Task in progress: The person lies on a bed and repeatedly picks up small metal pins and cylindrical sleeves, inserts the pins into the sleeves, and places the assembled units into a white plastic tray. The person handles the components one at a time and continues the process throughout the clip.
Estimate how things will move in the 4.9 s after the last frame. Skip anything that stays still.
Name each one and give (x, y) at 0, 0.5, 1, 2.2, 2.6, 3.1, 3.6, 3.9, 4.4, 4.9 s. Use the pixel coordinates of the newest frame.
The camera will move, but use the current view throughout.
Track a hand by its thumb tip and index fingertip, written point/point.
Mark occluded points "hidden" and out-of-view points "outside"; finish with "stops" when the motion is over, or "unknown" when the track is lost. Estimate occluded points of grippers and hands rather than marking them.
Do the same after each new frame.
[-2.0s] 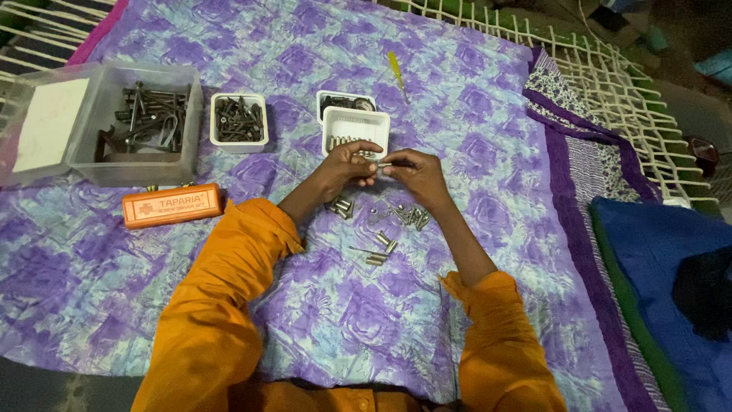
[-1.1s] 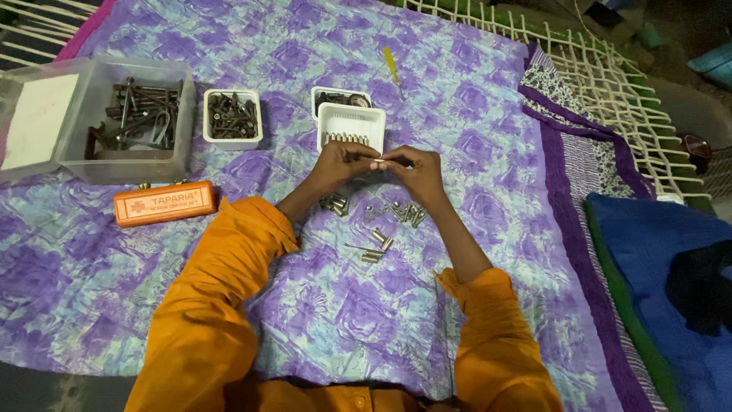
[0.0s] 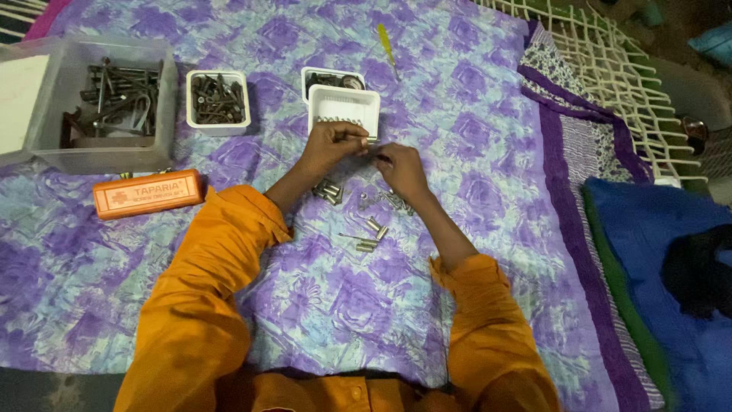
right hand: (377, 164)/(374, 152) (383, 143)/(381, 134) (378, 144)/(377, 137) (380, 146)/(377, 140) stops

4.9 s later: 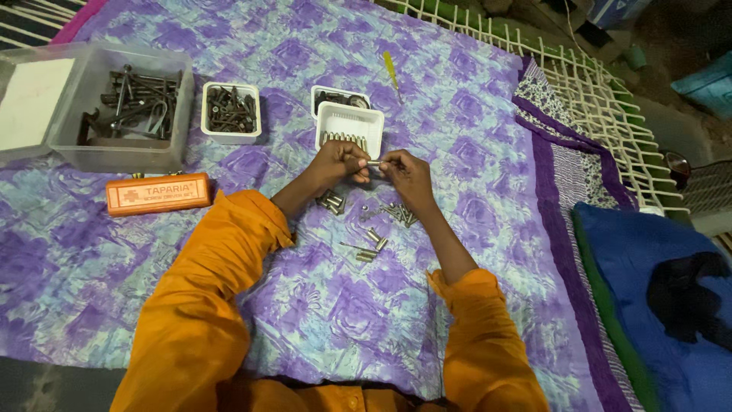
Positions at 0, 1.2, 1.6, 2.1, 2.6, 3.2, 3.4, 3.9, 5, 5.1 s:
right hand: (383, 165)/(384, 162) (387, 157)/(380, 166) (384, 160)/(378, 166) (381, 170)/(386, 149) (382, 166)/(391, 139) (377, 169)/(393, 137) (383, 162)/(393, 139) (377, 167)/(393, 138) (380, 166)/(378, 153) (375, 169)/(373, 161)

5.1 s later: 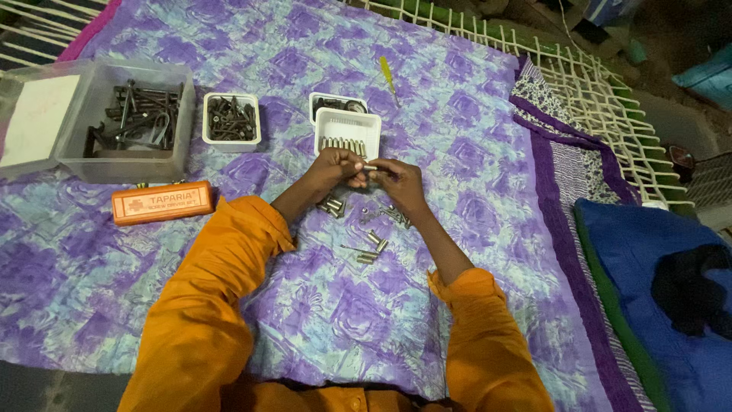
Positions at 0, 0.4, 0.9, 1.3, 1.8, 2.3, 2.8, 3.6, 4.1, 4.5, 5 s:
right hand: (373, 172)/(370, 164) (373, 172)/(372, 167) (375, 171)/(374, 160) (373, 170)/(374, 183) (376, 173)/(372, 176) (373, 170)/(375, 176) (374, 170)/(375, 174) (382, 161)/(376, 174) (375, 170)/(372, 158) (370, 177)/(371, 165) (373, 173)/(375, 163)

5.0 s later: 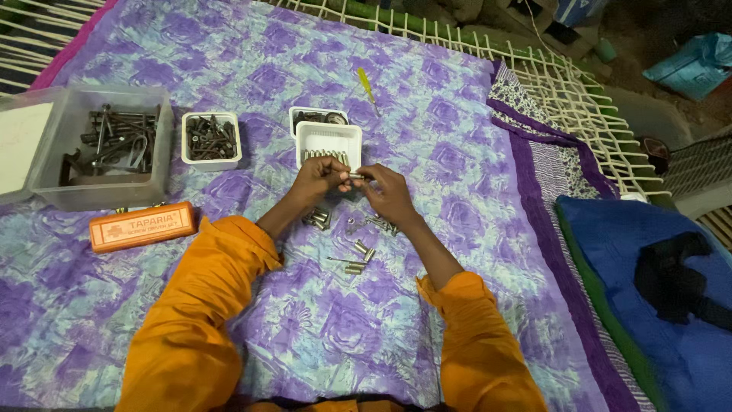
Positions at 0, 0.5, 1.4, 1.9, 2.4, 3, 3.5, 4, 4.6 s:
silver cylindrical metal sleeve: (356, 176) (355, 178) (353, 156) stops
left hand: (345, 174)/(349, 173) (347, 180)/(350, 178) (318, 164)/(324, 142) (319, 164)/(315, 133) (321, 167)/(318, 153) (320, 167)/(322, 155) (318, 170)/(323, 155) (316, 180)/(327, 163) (319, 176)/(328, 164)
right hand: (357, 183)/(359, 173) (363, 175)/(361, 190) (354, 152)/(356, 148) (356, 150)/(360, 150) (362, 151)/(360, 151) (368, 149)/(361, 144) (366, 156)/(358, 151) (358, 159)/(359, 153) (357, 158)/(360, 158)

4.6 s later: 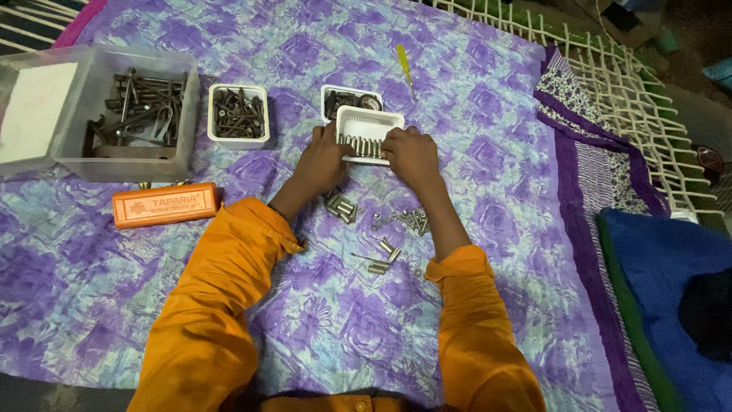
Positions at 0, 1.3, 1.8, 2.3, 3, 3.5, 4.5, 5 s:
left hand: (342, 169)/(352, 156) (360, 173)/(352, 158) (356, 172)/(351, 159) (355, 171)/(351, 157) (355, 171)/(351, 158) (353, 170)/(351, 158) (351, 172)/(352, 140) (351, 172)/(344, 143)
right hand: (385, 152)/(387, 152) (383, 153)/(385, 140) (384, 151)/(386, 141) (384, 150)/(390, 140) (382, 153)/(381, 135) (381, 145)/(381, 135) (392, 143)/(381, 125) (391, 144)/(383, 129)

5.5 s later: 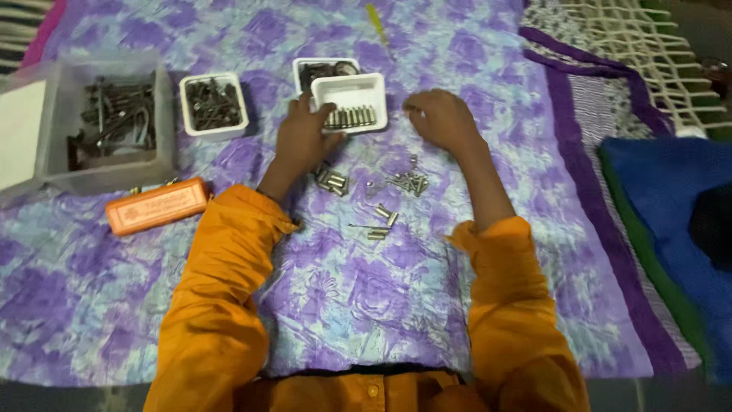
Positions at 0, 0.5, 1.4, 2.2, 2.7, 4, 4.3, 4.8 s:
small metal pin: hidden (411, 183) (385, 149) (388, 166) (388, 158) (381, 152) (379, 149) (369, 141)
left hand: (343, 137)/(335, 106) (374, 181)/(369, 173) (380, 158)/(383, 146) (386, 171)/(374, 163) (388, 169)/(375, 161) (377, 158)/(374, 153) (376, 159)/(378, 143) (363, 141)/(367, 138)
right hand: (412, 114)/(408, 108) (421, 197)/(403, 174) (393, 149)/(387, 154) (395, 170)/(389, 163) (395, 153)/(392, 151) (385, 158)/(383, 149) (381, 158)/(380, 146) (386, 174)/(386, 168)

